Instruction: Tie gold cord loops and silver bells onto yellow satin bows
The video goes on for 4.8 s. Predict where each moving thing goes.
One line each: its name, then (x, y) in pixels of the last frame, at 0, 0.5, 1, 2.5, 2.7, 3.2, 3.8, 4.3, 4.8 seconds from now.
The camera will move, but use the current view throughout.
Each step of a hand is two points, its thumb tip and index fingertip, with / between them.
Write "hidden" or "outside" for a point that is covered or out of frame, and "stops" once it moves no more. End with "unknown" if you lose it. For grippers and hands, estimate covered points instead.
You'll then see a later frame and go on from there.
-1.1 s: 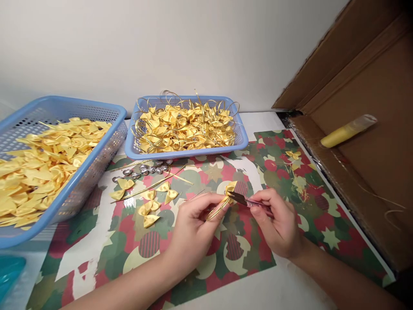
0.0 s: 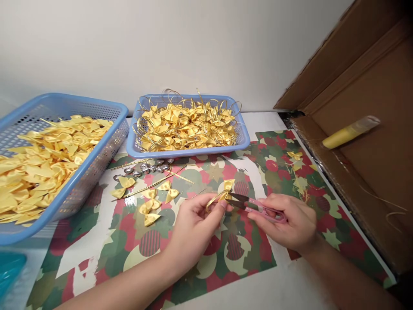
pink-handled thread snips: (257, 208) (262, 189) (247, 189) (265, 218) stops
yellow satin bow with gold loop: (226, 193) (225, 193) (158, 139) hidden hidden hidden hidden hidden hidden
left hand: (228, 200)/(231, 211) (224, 197)/(227, 214) (167, 140)/(165, 149) (209, 258)/(213, 239) (209, 266)/(201, 261) (207, 261)/(193, 257) (191, 221)/(198, 209) (213, 254)/(210, 236) (208, 254)/(206, 243)
right hand: (251, 210)/(259, 205) (254, 194)/(262, 190) (244, 191)/(248, 188) (212, 248)/(213, 248) (216, 248)/(216, 247) (207, 237)/(207, 235) (205, 236)/(205, 239) (213, 240)/(212, 245) (209, 243)/(206, 235)

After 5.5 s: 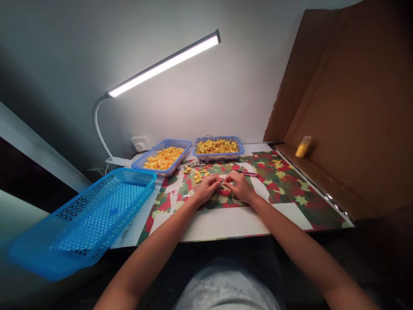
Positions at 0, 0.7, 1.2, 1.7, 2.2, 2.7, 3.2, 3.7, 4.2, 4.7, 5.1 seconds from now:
left hand: (221, 181)/(218, 187) (220, 184)/(217, 191) (220, 184)/(217, 191) (220, 183)/(218, 188) (219, 182)/(216, 187) (217, 177)/(218, 178) (218, 176)/(219, 180) (215, 174)/(217, 178) (217, 179)/(216, 177) stops
right hand: (222, 182)/(226, 186) (221, 184)/(226, 188) (220, 185)/(225, 189) (222, 187)/(225, 187) (220, 187)/(224, 189) (220, 193)/(222, 190) (219, 187)/(218, 189) (221, 192)/(223, 194) (216, 198)/(221, 195) (214, 191)/(216, 193) (216, 192)/(218, 194)

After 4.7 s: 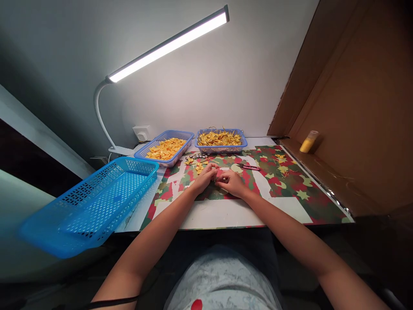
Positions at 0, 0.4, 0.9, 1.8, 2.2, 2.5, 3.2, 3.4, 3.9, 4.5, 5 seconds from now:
left hand: (218, 172)/(218, 169) (217, 170)/(216, 168) (217, 170)/(216, 168) (216, 170)/(215, 166) (217, 169)/(214, 166) (216, 167)/(213, 166) (213, 164)/(215, 162) (212, 163)/(214, 162) unknown
right hand: (216, 183)/(217, 185) (217, 184)/(219, 186) (217, 186)/(219, 188) (213, 176)/(215, 180) (214, 175)/(213, 176) (214, 175)/(212, 176) (214, 176)/(212, 176) (215, 176)/(213, 176) (215, 176)/(213, 175) (220, 171)/(219, 172) (225, 169)/(227, 177)

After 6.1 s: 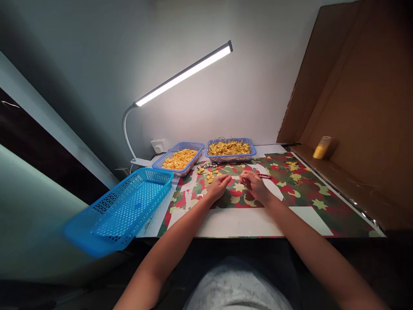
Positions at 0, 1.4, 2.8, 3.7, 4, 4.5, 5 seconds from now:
right hand: (240, 171)/(243, 179) (232, 177)/(232, 178) (237, 176)/(237, 177) (239, 178)/(242, 182) (238, 178)/(242, 182) (240, 178)/(242, 182) (247, 177)/(250, 178)

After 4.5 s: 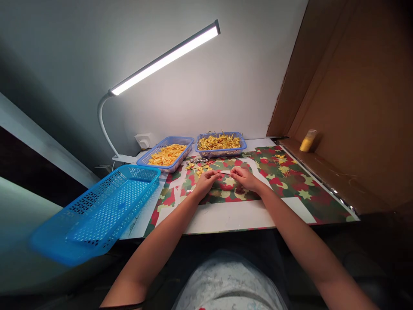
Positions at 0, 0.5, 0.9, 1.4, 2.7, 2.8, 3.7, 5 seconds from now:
pink-handled thread snips: hidden (254, 171) (243, 173) stops
yellow satin bow: (199, 172) (199, 172) (199, 172) (199, 172) (199, 174) (199, 174) (220, 174) (218, 178)
left hand: (220, 174)/(221, 179) (214, 163)/(214, 167) (241, 188)/(241, 194) (253, 209)/(248, 212) (206, 178)/(199, 178) (208, 178)/(201, 179) (222, 177)/(222, 169) (219, 182)/(219, 172)
right hand: (230, 173)/(232, 177) (237, 172)/(240, 173) (222, 178)/(224, 185) (230, 170)/(237, 175) (226, 173)/(230, 175) (226, 173)/(229, 175) (229, 170)/(230, 173) (226, 180)/(225, 184)

